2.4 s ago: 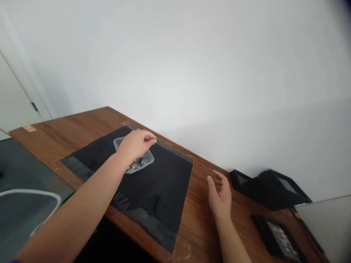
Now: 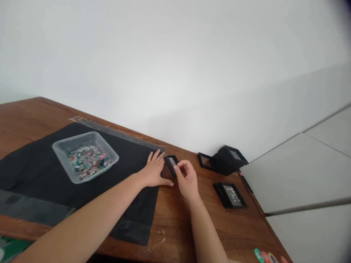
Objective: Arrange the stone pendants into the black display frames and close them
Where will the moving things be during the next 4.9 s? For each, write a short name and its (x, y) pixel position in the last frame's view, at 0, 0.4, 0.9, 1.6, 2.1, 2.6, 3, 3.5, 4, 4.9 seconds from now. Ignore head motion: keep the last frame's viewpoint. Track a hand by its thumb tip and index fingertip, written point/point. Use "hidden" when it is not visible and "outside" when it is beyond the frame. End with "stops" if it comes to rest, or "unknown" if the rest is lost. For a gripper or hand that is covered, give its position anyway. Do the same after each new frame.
left hand: (172, 182)/(169, 156) (170, 168)/(170, 164) (171, 160)/(170, 161) (175, 174)/(179, 157) (173, 163)/(178, 158) (176, 172)/(171, 145) (173, 178)/(173, 153) (175, 179)/(173, 157) (176, 179)/(175, 158) (170, 180)/(167, 156)
right hand: (176, 165)/(177, 166) (178, 160)/(178, 158) (168, 172)/(184, 145) (170, 175)/(173, 158) (174, 177)/(177, 151) (172, 174)/(177, 152) (171, 180)/(172, 157) (174, 181)/(174, 159) (175, 181)/(176, 158) (173, 180)/(173, 176)

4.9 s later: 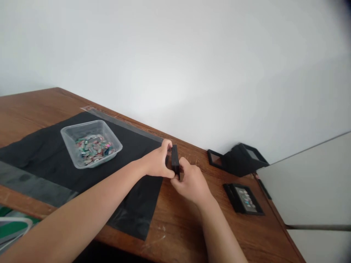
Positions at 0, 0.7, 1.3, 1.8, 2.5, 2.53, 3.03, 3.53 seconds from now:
black hinged display frame: (174, 161) (172, 161) (173, 163) (179, 165) (184, 166) (184, 166) (183, 165) (182, 170)
left hand: (175, 175)/(173, 150) (173, 176)/(175, 148) (171, 173)/(174, 148) (170, 174)/(173, 155) (172, 171)/(172, 166) (172, 171)/(172, 166) (175, 176)/(171, 164) (179, 188)/(173, 152)
right hand: (178, 176)/(178, 171) (177, 177)/(177, 171) (188, 166)/(189, 161) (186, 165)/(190, 156) (197, 155)/(197, 156) (196, 155)/(196, 156) (192, 152)/(191, 157) (189, 156)/(188, 168)

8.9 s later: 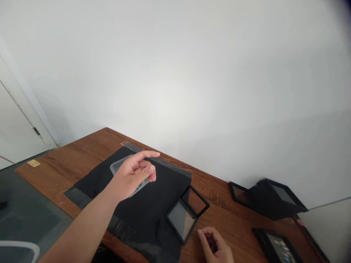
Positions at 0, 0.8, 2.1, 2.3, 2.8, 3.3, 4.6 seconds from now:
small dark stone pendant: hidden (166, 175) hidden hidden hidden (180, 208) (179, 205)
left hand: (155, 164)/(159, 156) (167, 180)/(172, 178) (182, 209)/(181, 209) (183, 213)/(179, 213) (181, 210)/(179, 214) (179, 207)/(182, 199) (178, 210)/(181, 214)

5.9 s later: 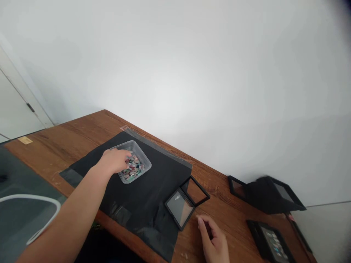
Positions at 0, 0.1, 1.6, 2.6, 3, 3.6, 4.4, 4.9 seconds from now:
left hand: (126, 164)/(131, 157) (126, 165)/(132, 161) (186, 203)/(181, 205) (181, 203)/(181, 207) (180, 207)/(181, 199) (172, 201)/(177, 190) (174, 196)/(182, 193) (175, 199)/(177, 201)
right hand: (198, 219)/(195, 220) (198, 219)/(195, 220) (199, 219)/(195, 222) (199, 220)/(195, 224) (199, 221)/(195, 223) (188, 222)/(186, 207) (180, 225)/(177, 205) (179, 225)/(178, 203)

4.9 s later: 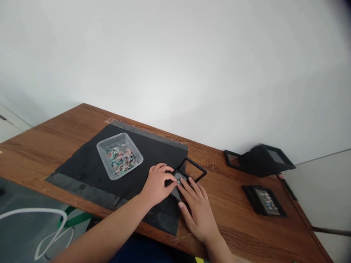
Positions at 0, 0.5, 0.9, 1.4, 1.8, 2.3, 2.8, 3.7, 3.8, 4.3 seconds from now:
left hand: (174, 181)/(177, 182) (174, 182)/(175, 185) (175, 182)/(174, 184) (174, 182)/(181, 176) (175, 181)/(181, 179) (173, 183)/(178, 175) (173, 184)/(178, 176) (126, 155)/(126, 153) (127, 154)/(128, 156) (119, 154)/(122, 150)
right hand: (181, 203)/(177, 184) (181, 202)/(179, 184) (180, 207)/(177, 188) (178, 213)/(175, 195) (179, 212)/(175, 193) (179, 210)/(177, 193) (176, 212)/(175, 188) (178, 210)/(175, 189) (178, 209)/(175, 188) (180, 207)/(176, 189)

